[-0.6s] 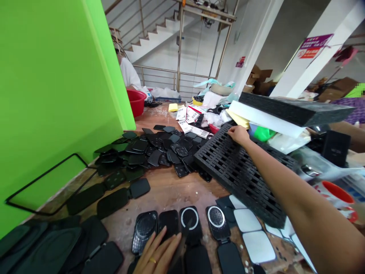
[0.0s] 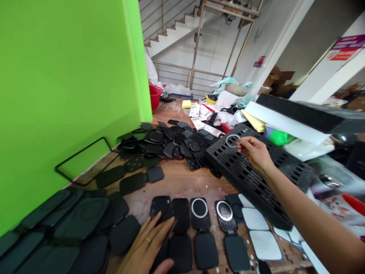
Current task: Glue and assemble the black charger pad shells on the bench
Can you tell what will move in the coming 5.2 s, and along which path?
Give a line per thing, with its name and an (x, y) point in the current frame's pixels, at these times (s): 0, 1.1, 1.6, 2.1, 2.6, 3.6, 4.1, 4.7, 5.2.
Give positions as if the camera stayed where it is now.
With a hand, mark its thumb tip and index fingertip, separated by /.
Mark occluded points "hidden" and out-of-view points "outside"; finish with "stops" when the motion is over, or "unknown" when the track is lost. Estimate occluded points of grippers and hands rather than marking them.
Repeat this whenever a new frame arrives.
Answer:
black folding charger shell: (160, 219) (160, 219) (160, 219) (160, 219) (160, 219) (160, 219) (160, 219) (160, 219) (160, 227)
silver magnet ring: (233, 141) (181, 210) stops
silver magnet ring: hidden hidden hidden (217, 145) (158, 207) (157, 209) (161, 209) (162, 207) (163, 205)
black cover with embossed circle: (167, 237) (180, 246) (171, 246) (162, 247) (163, 250) (160, 241) (143, 217) (164, 218) (189, 194)
left hand: (166, 258)/(174, 225) outside/(180, 232) unknown
right hand: (240, 140)/(239, 143) (220, 159)/(216, 158) (243, 131)/(245, 132) (226, 147)/(225, 147) (169, 211)/(163, 213) (161, 215)/(154, 206) (167, 206)/(165, 201) (181, 215)/(183, 221) (201, 202)/(204, 207)

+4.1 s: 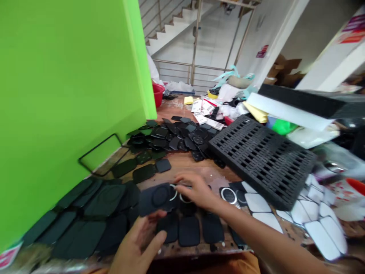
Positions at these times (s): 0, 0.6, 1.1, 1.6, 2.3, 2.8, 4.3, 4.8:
black folding charger shell: (168, 217) (168, 217) (171, 209) (168, 217) (167, 254) (165, 255) (168, 251) (169, 250)
black cover with embossed circle: (156, 199) (174, 199) (194, 178) (202, 185) (182, 230) (180, 232) (180, 229) (179, 227)
left hand: (162, 230)/(163, 213) (186, 233)/(182, 225) (176, 222)/(166, 194) (170, 224)/(155, 190) (168, 252)/(179, 228) (167, 251)/(179, 226) (173, 241)/(180, 224) (172, 237)/(180, 221)
right hand: (176, 190)/(173, 186) (188, 196)/(191, 202) (206, 184)/(208, 188) (212, 186)/(214, 192) (192, 218)/(199, 221) (188, 221)/(197, 223) (188, 218)/(197, 223) (190, 213)/(195, 220)

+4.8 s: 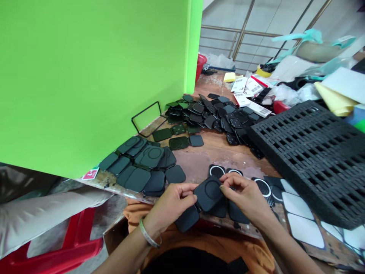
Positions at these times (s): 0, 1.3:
black folding charger shell: (196, 207) (182, 206)
black cover with embossed circle: (209, 193) (196, 188)
left hand: (203, 198)/(209, 188) (182, 195)/(189, 184)
right hand: (221, 186)/(225, 193) (202, 168)/(203, 180)

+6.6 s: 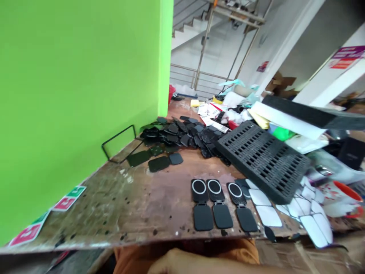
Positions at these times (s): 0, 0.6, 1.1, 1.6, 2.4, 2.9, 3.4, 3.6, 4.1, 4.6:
black folding charger shell: (201, 204) (201, 204) (201, 204) (201, 204) (202, 199) (181, 194) (155, 190) (160, 193) (158, 198) (158, 198)
black folding charger shell: (219, 203) (219, 203) (219, 203) (219, 203) (219, 203) (200, 197) (178, 192) (184, 188) stops
black folding charger shell: (241, 206) (241, 206) (241, 206) (241, 206) (242, 204) (217, 198) (195, 196) (199, 193) (226, 203) (226, 203)
silver magnet ring: (214, 186) (214, 186) (214, 186) (214, 186) (214, 186) (195, 182) (172, 178) stops
silver magnet ring: (199, 186) (199, 186) (199, 186) (199, 186) (200, 183) (181, 183) (155, 181) (160, 180) stops
black cover with embossed circle: (243, 188) (243, 188) (243, 188) (243, 188) (243, 188) (243, 188) (243, 188) (240, 183) (227, 198) (223, 201)
white-backed adhesive cover sheet: hidden hidden hidden (253, 182) (253, 182) (253, 182) (253, 182) (253, 181) (230, 183) (224, 185)

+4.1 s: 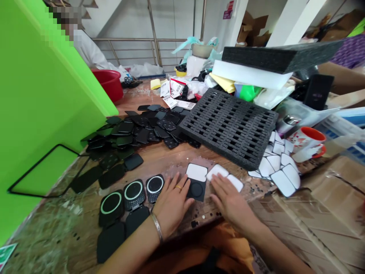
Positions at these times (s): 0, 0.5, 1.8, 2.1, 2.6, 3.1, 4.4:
black cover with embossed circle: (196, 190) (192, 194) (190, 194) (197, 197) (199, 192) (199, 185) (240, 169)
white-backed adhesive cover sheet: (197, 172) (191, 177) hidden hidden (197, 173) (191, 170) (203, 178)
left hand: (190, 198)/(191, 181) (190, 202)/(187, 183) (187, 183)/(182, 191) (190, 185)/(192, 191) (190, 179)/(191, 174) (188, 173)/(185, 167) (190, 166)/(184, 151)
right hand: (214, 194)/(210, 179) (199, 195)/(197, 178) (199, 190)/(198, 182) (205, 185)/(199, 180) (211, 184)/(201, 178) (215, 183)/(205, 167) (249, 185)/(261, 173)

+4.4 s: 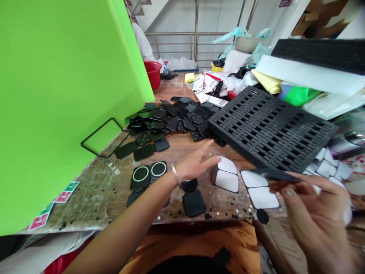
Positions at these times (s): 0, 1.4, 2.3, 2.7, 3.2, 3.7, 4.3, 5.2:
black folding charger shell: (192, 194) (169, 221) (169, 222) (169, 221) (172, 221) (174, 214) (177, 210) (181, 210)
black cover with embossed circle: (277, 175) (199, 201) (192, 207) (192, 207) (192, 207) (189, 198) (190, 194) (192, 191)
left hand: (217, 159)/(212, 144) (178, 217)/(191, 203) (176, 220)/(193, 206) (177, 220)/(193, 206) (182, 213)/(193, 207) (182, 204)/(192, 194) (184, 202)/(192, 192) (186, 200)/(192, 192)
right hand: (286, 194)/(305, 185) (203, 192)/(206, 195) (195, 196)/(198, 200) (196, 196)/(202, 201) (197, 196)/(205, 202) (203, 192)/(200, 191) (202, 185)/(213, 175) (206, 179)/(205, 174)

